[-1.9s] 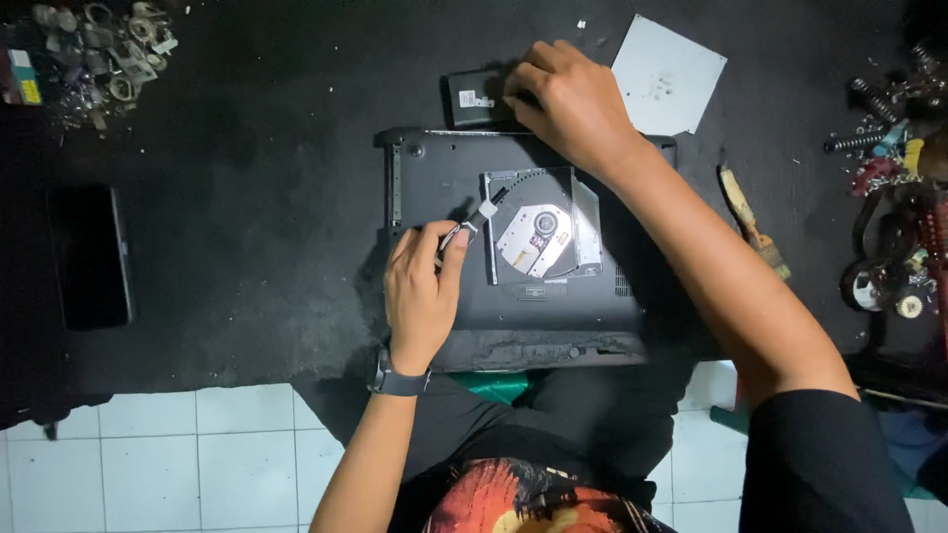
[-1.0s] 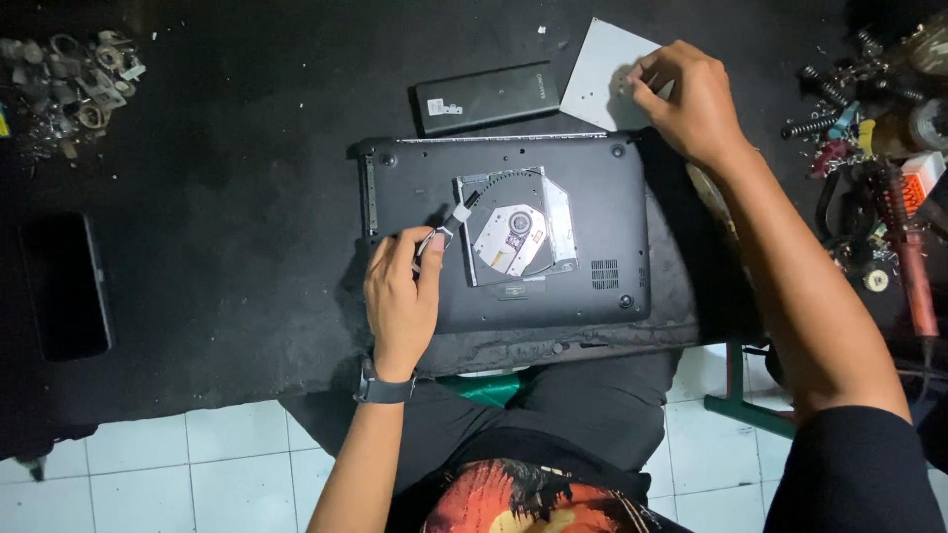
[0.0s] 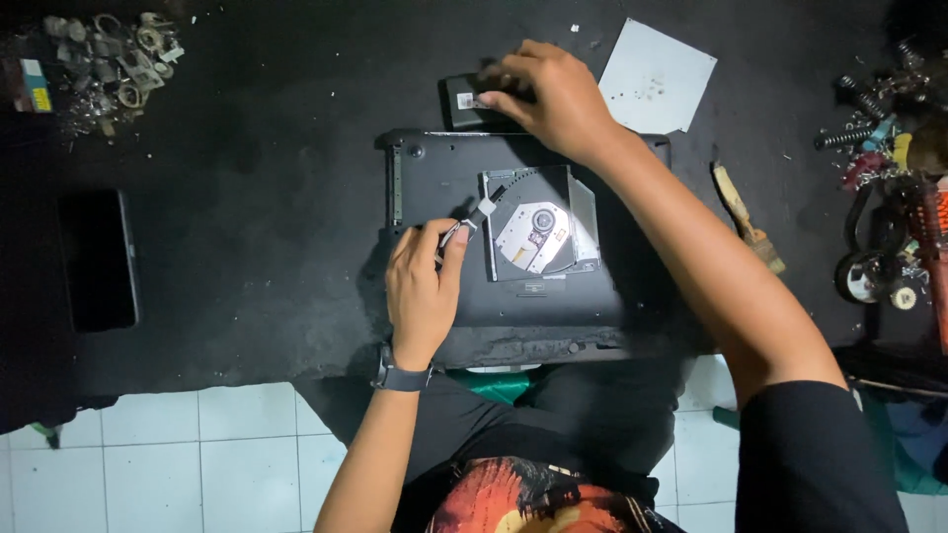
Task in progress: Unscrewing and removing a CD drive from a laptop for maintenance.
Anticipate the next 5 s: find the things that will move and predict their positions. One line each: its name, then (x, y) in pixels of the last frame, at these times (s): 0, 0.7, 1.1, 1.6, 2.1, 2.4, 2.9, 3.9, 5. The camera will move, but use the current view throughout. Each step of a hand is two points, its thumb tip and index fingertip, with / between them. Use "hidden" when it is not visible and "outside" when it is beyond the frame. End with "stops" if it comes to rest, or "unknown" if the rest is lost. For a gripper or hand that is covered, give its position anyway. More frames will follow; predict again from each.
black and white screwdriver: (465, 227) (463, 220) (592, 210) (648, 43) (611, 80) (628, 89) (661, 76) (703, 70) (617, 72)
dark bit case sleeve with white sticker: (489, 101) (489, 101) (489, 101) (555, 86) (547, 79) (545, 74) (568, 38) (614, 35) (567, 63)
tray of screwdriver bits: hidden hidden hidden hidden hidden hidden hidden (472, 29) (433, 28)
small metal bracket: (660, 138) (607, 219) stops
left hand: (463, 236)/(458, 235) (460, 229)/(460, 221) (581, 222)/(596, 216) (541, 114)/(516, 67) (531, 93)/(527, 65) (524, 69)/(460, 23) (506, 45)/(483, 5) (413, 32)/(449, 22) (453, 35)/outside
right hand: (484, 100)/(488, 76) (622, 200)/(624, 178) (594, 226)/(591, 198) (655, 35)/(630, 43) (566, 73)/(596, 67) (575, 79)/(601, 67) (613, 55)/(640, 77) (684, 40)/(688, 62) (580, 70)/(631, 31)

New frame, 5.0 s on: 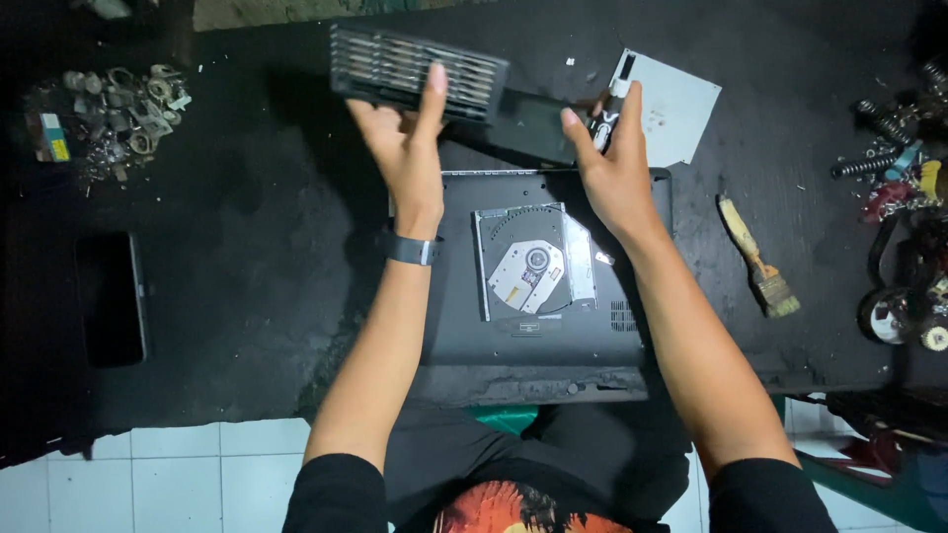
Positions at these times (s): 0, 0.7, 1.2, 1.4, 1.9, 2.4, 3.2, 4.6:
black and white screwdriver: (609, 113) (574, 124) (627, 131) (629, 133) (628, 126) (575, 150) (568, 162) (619, 136)
dark bit case sleeve with white sticker: (533, 127) (514, 150) stops
tray of screwdriver bits: (418, 77) (491, 83) (522, 95) (525, 102) (525, 105) (521, 102) (517, 99) (484, 99)
left hand: (436, 85)/(361, 48) (509, 114)/(459, 68) (543, 145)/(487, 58) (536, 135)/(487, 60) (502, 114)/(483, 61) (503, 110)/(478, 57) (498, 109)/(474, 56) (476, 100)/(445, 92)
right hand: (568, 113)/(623, 70) (547, 136)/(557, 104) (612, 119)/(600, 127) (615, 118)/(597, 117) (614, 114)/(601, 116) (576, 152)/(544, 121) (531, 139)/(536, 114) (593, 106)/(591, 99)

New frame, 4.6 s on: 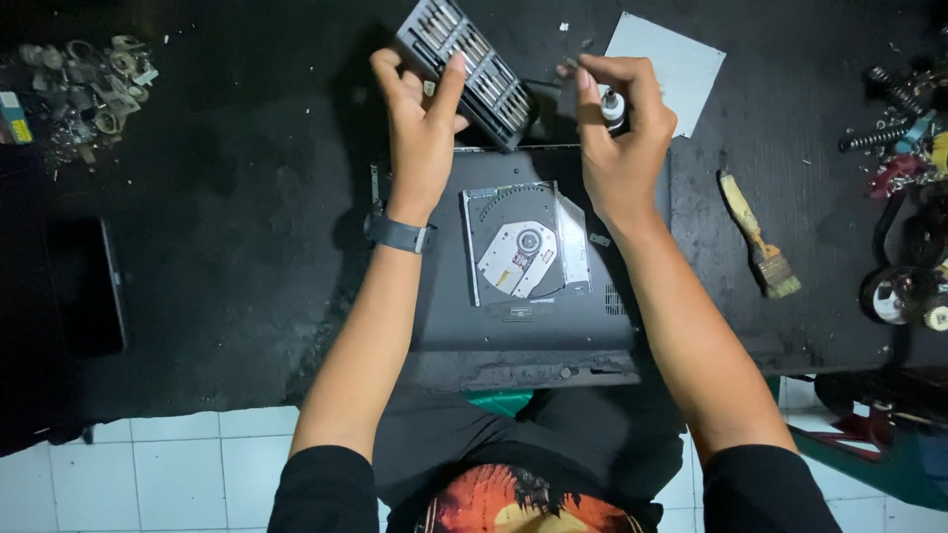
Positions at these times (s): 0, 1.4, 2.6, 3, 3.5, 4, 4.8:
black and white screwdriver: (612, 108) (609, 110) (574, 99) (576, 99) (599, 86) outside (606, 187)
tray of screwdriver bits: (467, 70) (498, 101) stops
small screwdriver bit: (572, 64) (549, 89) (512, 75) (516, 75) hidden hidden (544, 227)
left hand: (459, 71)/(425, 63) (534, 92)/(539, 92) (499, 78)/(503, 72) (500, 81)/(504, 74) (470, 66)/(466, 35) (435, 61)/(455, 63) (511, 254)/(511, 212)
right hand: (584, 76)/(582, 67) (558, 87)/(553, 90) (547, 95)/(538, 84) (546, 96)/(536, 84) (607, 89)/(587, 63) (900, 178)/(931, 184) (551, 207)/(560, 199)

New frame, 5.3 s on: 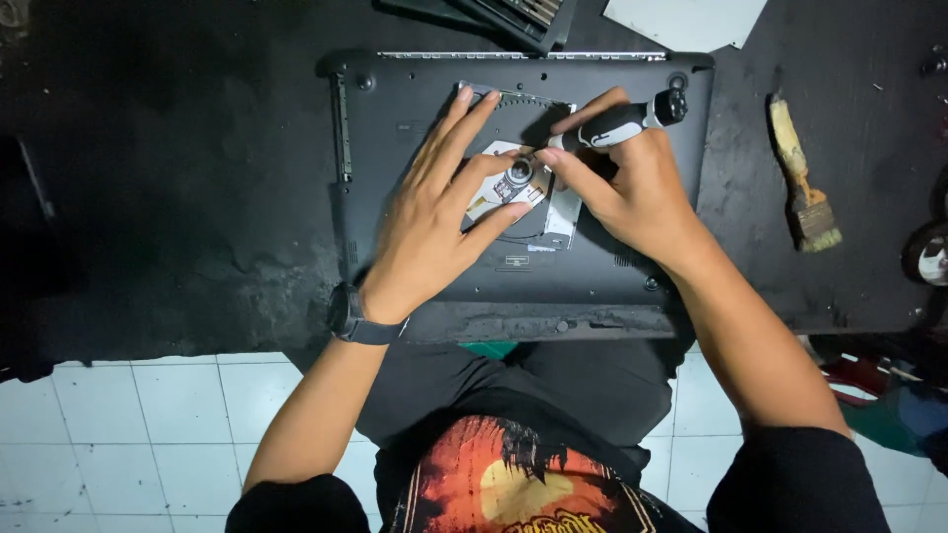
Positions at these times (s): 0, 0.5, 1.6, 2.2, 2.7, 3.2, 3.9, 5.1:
left hand: (527, 202)/(518, 166) (518, 180)/(504, 178) (518, 174)/(505, 181) (518, 174)/(508, 179) (519, 176)/(510, 164) (509, 171)/(514, 170) (522, 179)/(507, 157) (514, 175)/(507, 177)

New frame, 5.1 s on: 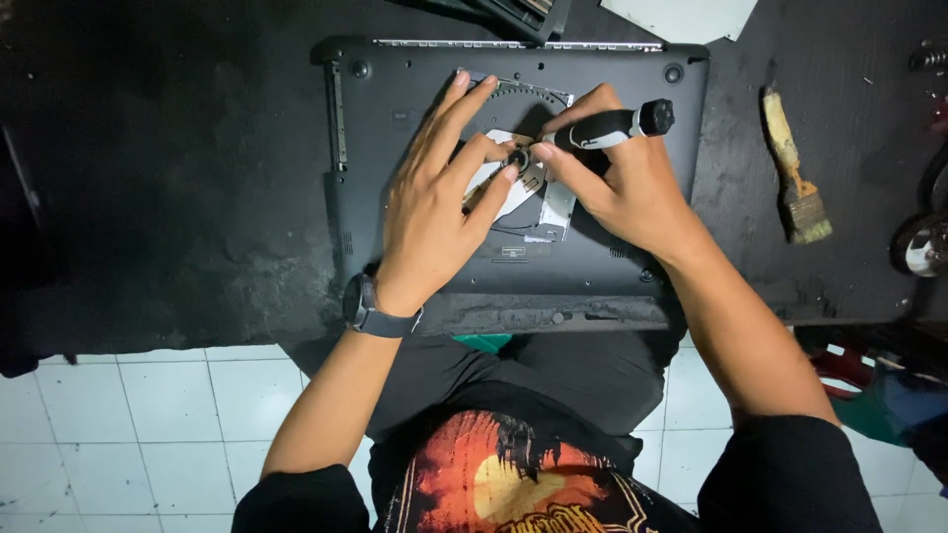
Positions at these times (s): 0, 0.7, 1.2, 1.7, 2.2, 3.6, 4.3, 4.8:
left hand: (511, 163)/(504, 166) (512, 164)/(505, 141) (514, 166)/(510, 151) (513, 165)/(504, 162) (506, 161)/(508, 139) (512, 162)/(508, 139) (495, 152)/(508, 138) (512, 163)/(505, 137)

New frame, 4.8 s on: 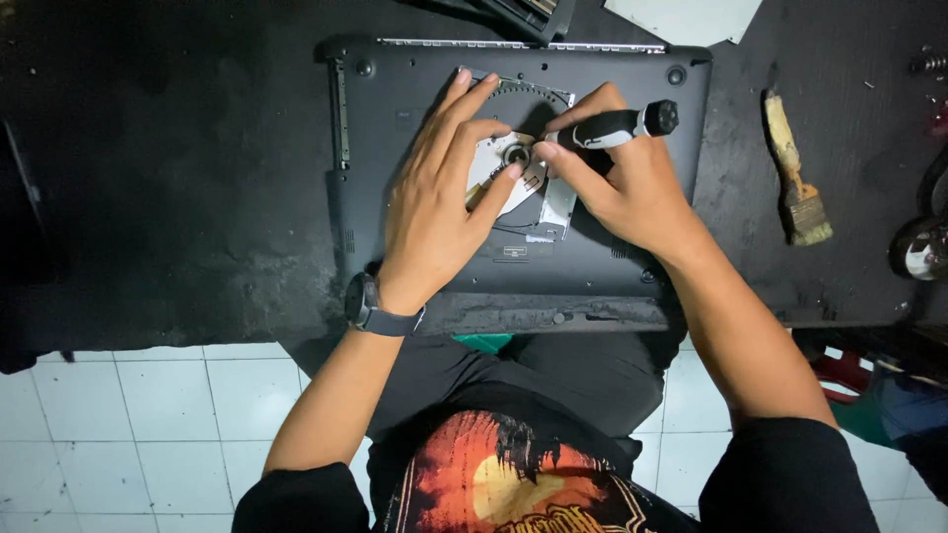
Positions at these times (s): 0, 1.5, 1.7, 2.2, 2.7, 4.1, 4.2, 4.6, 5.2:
black and white screwdriver: (607, 129) (612, 126) (609, 129) (629, 117) (615, 125) (609, 133) (607, 133) (604, 138) (613, 130)
left hand: (515, 162)/(509, 137) (517, 165)/(512, 136) (519, 164)/(513, 137) (494, 151)/(510, 137) (507, 161)/(512, 137) (517, 165)/(513, 133) stops
right hand: (545, 146)/(549, 129) (547, 142)/(554, 128) (548, 147)/(554, 129) (558, 130)/(569, 120) (549, 143)/(555, 129) (544, 151)/(550, 131) (543, 154)/(550, 131) (542, 152)/(547, 133) (547, 146)/(554, 132)

